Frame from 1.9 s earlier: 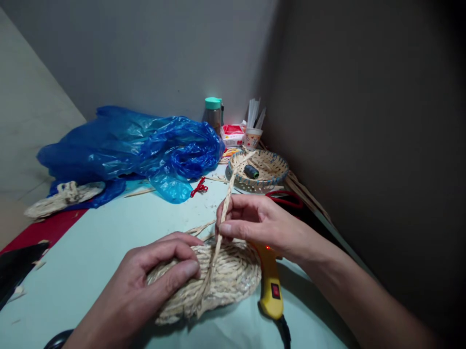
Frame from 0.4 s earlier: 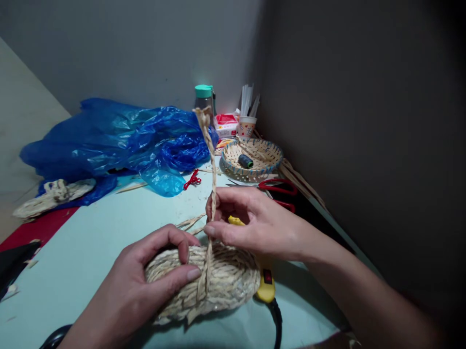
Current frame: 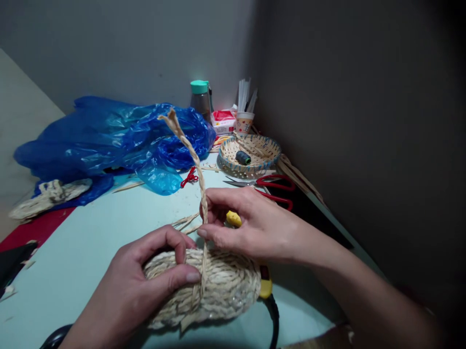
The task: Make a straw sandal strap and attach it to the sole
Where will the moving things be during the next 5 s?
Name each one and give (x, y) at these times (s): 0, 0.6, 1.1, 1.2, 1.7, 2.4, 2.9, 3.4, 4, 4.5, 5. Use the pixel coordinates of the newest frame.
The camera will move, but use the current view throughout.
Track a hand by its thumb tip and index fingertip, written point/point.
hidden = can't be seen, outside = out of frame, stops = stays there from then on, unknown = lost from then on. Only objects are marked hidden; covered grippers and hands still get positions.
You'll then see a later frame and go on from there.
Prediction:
woven straw sandal sole: (204, 287) (203, 288) (187, 277) (188, 275) (184, 283) (176, 278) (177, 275) (172, 252) (165, 275) (177, 268) (182, 228)
braided straw strand: (204, 199) (196, 205) (190, 203) (188, 200) (187, 213) (184, 209) (181, 208) (156, 203) (159, 208) (180, 206) (199, 183)
left hand: (200, 262)/(180, 271) (200, 259)/(179, 257) (189, 247)/(174, 249) (188, 245)/(171, 247) (195, 252)/(193, 235) (189, 252)/(190, 227) (189, 246)/(190, 231) (176, 226)/(174, 233) (181, 241)/(175, 224) (178, 237)/(172, 198) (127, 203)/(131, 195)
right hand: (205, 231)/(217, 233) (195, 233)/(208, 236) (196, 250)/(199, 244) (197, 250)/(197, 244) (196, 254)/(197, 241) (186, 245)/(186, 239) (195, 248)/(181, 227) (234, 193)/(223, 186) (172, 242)/(176, 229) (183, 233)/(190, 238) (196, 200)/(200, 209)

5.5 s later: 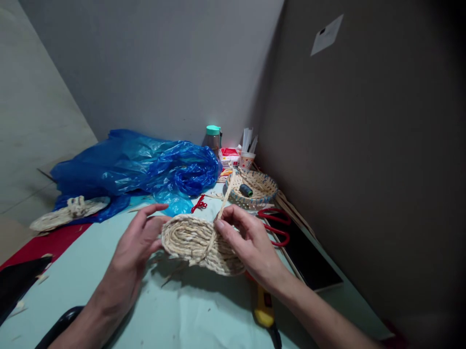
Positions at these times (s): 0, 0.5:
woven straw sandal sole: (203, 244) (197, 277)
braided straw strand: (221, 210) (204, 220)
left hand: (166, 215)/(169, 206) (203, 259)/(204, 252)
right hand: (217, 222)/(220, 232) (204, 241)/(207, 252)

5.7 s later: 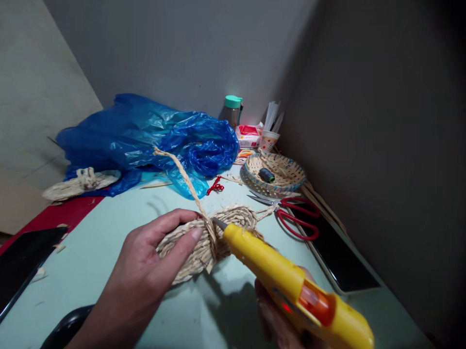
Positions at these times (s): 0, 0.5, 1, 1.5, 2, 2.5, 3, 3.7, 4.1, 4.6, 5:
woven straw sandal sole: (205, 242) (204, 243) (204, 243) (149, 201) (179, 215) (191, 220) (178, 209) (208, 244) (216, 256) (218, 257) (209, 255)
yellow hot glue gun: hidden hidden hidden (305, 289) (288, 282) stops
braided straw strand: (195, 197) (195, 198) (195, 193) (119, 173) (159, 181) (177, 184) (157, 176) (204, 202) (212, 201) (214, 202) (211, 201)
braided straw strand: hidden hidden hidden (231, 231) (231, 231) (237, 217) (235, 204) hidden (238, 231) (242, 228) (231, 210)
left hand: (207, 225)/(205, 226) (209, 224)/(205, 226) (207, 224)/(205, 225) (147, 183)/(145, 183) (179, 197)/(178, 182) (188, 198)/(190, 195) (179, 196)/(174, 186) (210, 221)/(208, 215) (221, 234)/(223, 227) (226, 241)/(222, 238) (217, 240)/(223, 235)

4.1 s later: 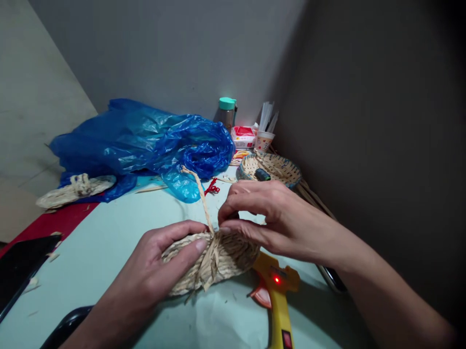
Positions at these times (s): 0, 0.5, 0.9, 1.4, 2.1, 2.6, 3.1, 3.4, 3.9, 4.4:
woven straw sandal sole: (208, 260) (212, 261) (203, 258) (203, 246) (201, 249) (204, 252) (203, 248) (184, 222) (153, 206) (184, 224)
braided straw strand: (205, 205) (207, 205) (204, 204) (190, 197) (191, 199) (193, 204) (191, 204) (160, 194) (116, 188) (159, 194)
braided straw strand: (221, 236) (226, 232) (217, 214) (208, 197) (216, 202) (216, 204) (201, 206) (165, 186) (120, 175) (166, 190)
left hand: (212, 237)/(217, 230) (219, 244)/(216, 241) (210, 243)/(217, 238) (204, 230)/(203, 229) (205, 236)/(210, 238) (203, 239)/(204, 247) (205, 232)/(204, 239) (181, 207)/(176, 212) (153, 195)/(145, 198) (181, 207)/(178, 209)
right hand: (222, 227)/(221, 228) (225, 227)/(226, 235) (225, 232)/(220, 253) (237, 216)/(230, 211) (211, 234)/(220, 244) (209, 235)/(217, 244) (217, 213)/(208, 215) (254, 177)/(247, 189) (240, 188)/(239, 201) (233, 213)/(239, 225)

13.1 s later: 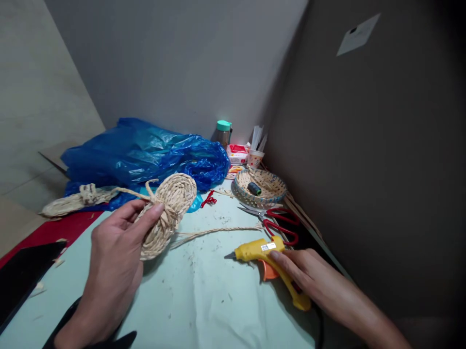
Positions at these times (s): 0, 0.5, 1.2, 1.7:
woven straw sandal sole: (165, 213) (179, 220) (199, 241) (208, 255)
braided straw strand: (137, 195) (153, 195) (186, 206) (199, 212)
braided straw strand: (149, 190) (167, 193) (199, 209) (212, 221)
braided straw strand: (222, 230) (208, 230) (234, 231) (222, 229)
left hand: (170, 202)/(162, 200) (181, 209)/(175, 211) (205, 228)/(200, 232) (210, 240)/(212, 241)
right hand: (272, 253)/(287, 282) (213, 229)/(210, 232) (228, 239)/(226, 248) (220, 229)/(226, 234)

